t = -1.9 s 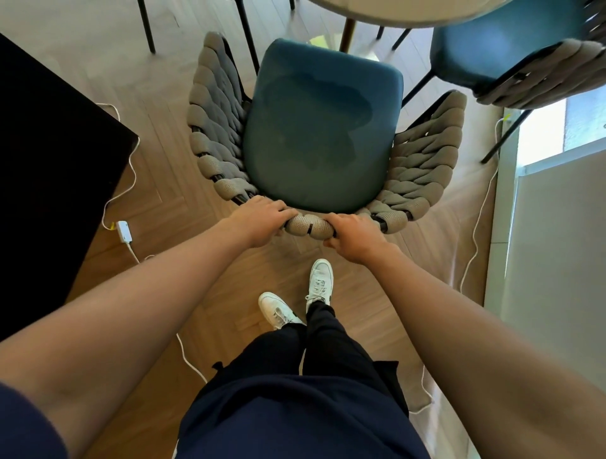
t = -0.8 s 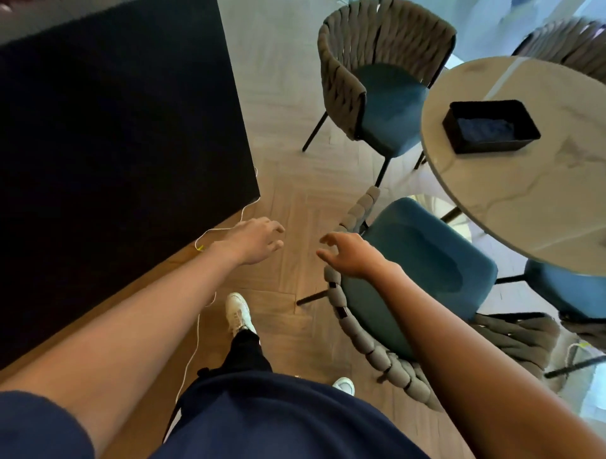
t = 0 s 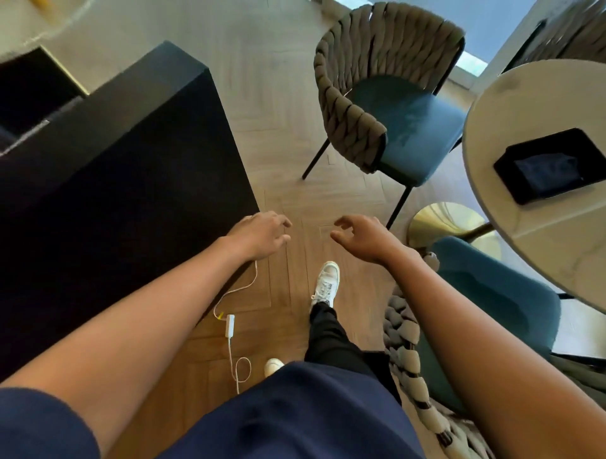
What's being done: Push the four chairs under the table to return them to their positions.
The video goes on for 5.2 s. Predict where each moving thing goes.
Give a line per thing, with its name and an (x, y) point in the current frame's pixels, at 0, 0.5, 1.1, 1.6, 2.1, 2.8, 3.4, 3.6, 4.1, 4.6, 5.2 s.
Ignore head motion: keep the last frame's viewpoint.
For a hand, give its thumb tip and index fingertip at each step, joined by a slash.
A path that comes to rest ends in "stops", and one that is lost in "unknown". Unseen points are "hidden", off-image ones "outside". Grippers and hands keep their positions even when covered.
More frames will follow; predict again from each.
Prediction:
teal chair with woven back: (407, 128) (407, 128) (407, 128) (407, 128) (407, 128) (399, 125) (400, 133) (400, 134) (414, 144) (415, 141) (422, 144)
left hand: (290, 235)/(291, 222) (323, 127)/(321, 123) (330, 42)/(330, 42) (335, 17)/(336, 19) (347, 14)/(352, 17) (339, 11)/(352, 21) (340, 24)/(351, 36) (343, 24)/(352, 38) (362, 34)/(370, 48) (364, 33)/(373, 46) outside
right hand: (332, 232)/(336, 223) (356, 128)/(358, 127) (349, 49)/(352, 52) (337, 29)/(339, 36) (344, 21)/(347, 30) (324, 24)/(331, 30) (332, 23)/(341, 41) (335, 24)/(343, 40) (354, 36)/(360, 51) (355, 22)/(364, 45) outside

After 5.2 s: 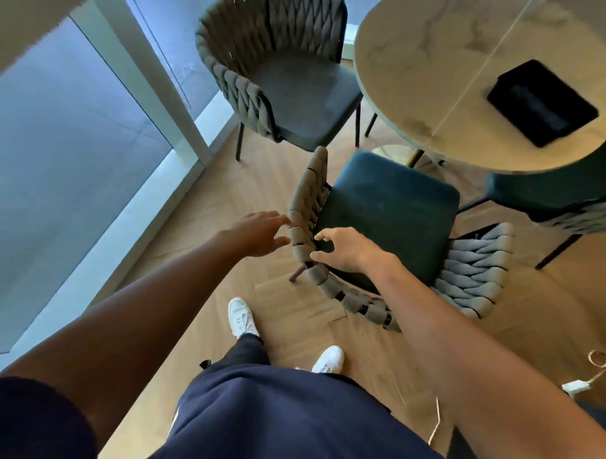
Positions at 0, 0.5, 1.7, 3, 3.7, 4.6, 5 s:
grey chair with woven back: (305, 97) (305, 97) (305, 97) (317, 95) (318, 100) stops
left hand: (290, 238)/(291, 220) (205, 175)/(210, 164) (219, 71)/(227, 62) (236, 86)/(249, 82) (227, 51)/(221, 51) (230, 59)/(221, 55) (229, 53)/(222, 52)
right hand: (312, 252)/(315, 236) (218, 173)/(227, 166) (236, 83)/(243, 77) (253, 95)/(263, 92) (253, 79)/(258, 106) (256, 90)/(260, 104) (255, 86)/(256, 99)

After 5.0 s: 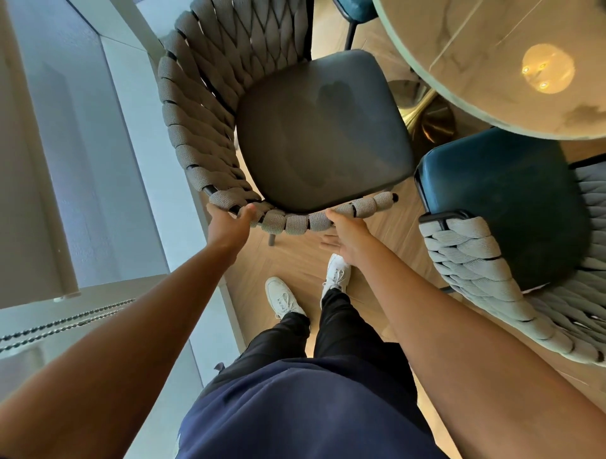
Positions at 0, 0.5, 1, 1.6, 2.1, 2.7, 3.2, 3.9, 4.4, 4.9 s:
teal chair with woven back: (507, 203) (507, 203) (507, 203) (507, 203) (507, 203) (507, 203) (511, 209) (520, 204) (528, 208) (528, 192)
grey chair with woven back: (322, 131) (332, 144) stops
left hand: (253, 201)/(223, 200) (345, 268)/(332, 265) (456, 297)/(442, 281) outside/(590, 356) outside outside outside outside outside outside
right hand: (323, 212)/(326, 221) (383, 257)/(382, 258) (501, 317)/(495, 317) outside outside outside outside outside outside outside

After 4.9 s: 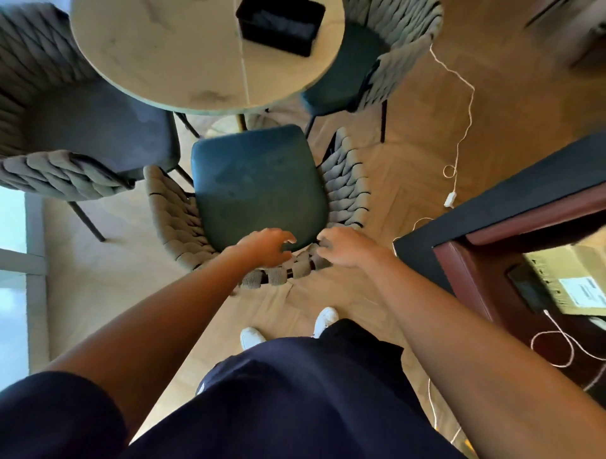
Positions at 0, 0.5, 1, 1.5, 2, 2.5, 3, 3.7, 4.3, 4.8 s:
teal chair with woven back: (350, 66) (350, 66) (350, 66) (350, 66) (350, 66) (350, 66) (350, 66) (338, 54) (341, 56) (344, 56)
left hand: (292, 254)/(293, 240) (348, 190)/(346, 181) (406, 125)/(399, 118) (421, 70)/(414, 65) (426, 23)/(418, 14) (439, 14)/(425, 1) (450, 26)/(429, 23) (448, 15)/(425, 26) outside/(418, 11) (443, 7)/(426, 16)
right hand: (320, 246)/(318, 236) (377, 188)/(375, 187) (439, 119)/(429, 113) (449, 67)/(440, 62) (440, 19)/(435, 11) (445, 12)/(435, 5) (454, 9)/(435, 7) (439, 1)/(419, 5) outside outside

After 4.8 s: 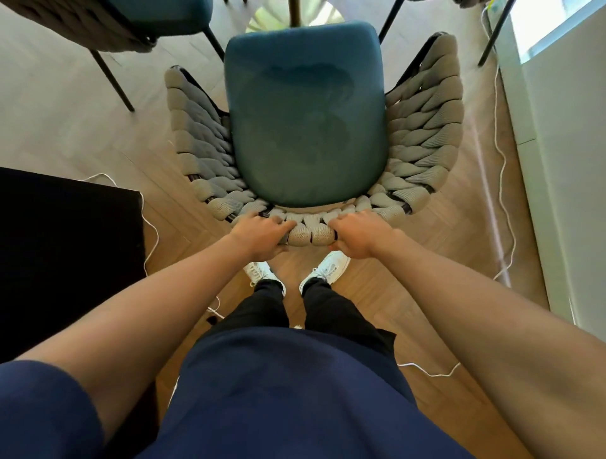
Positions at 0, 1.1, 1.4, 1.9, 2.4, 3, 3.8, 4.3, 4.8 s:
teal chair with woven back: (308, 115) (303, 111) (304, 109) (303, 98) stops
left hand: (290, 246)/(293, 220) (299, 238)/(302, 213) (300, 238)/(302, 214) (339, 218)/(340, 188) (423, 172)/(430, 140) (604, 87)/(598, 60) outside outside outside
right hand: (328, 245)/(336, 229) (330, 236)/(341, 215) (332, 235)/(343, 214) (375, 201)/(388, 176) (476, 179)/(496, 160) outside outside outside outside

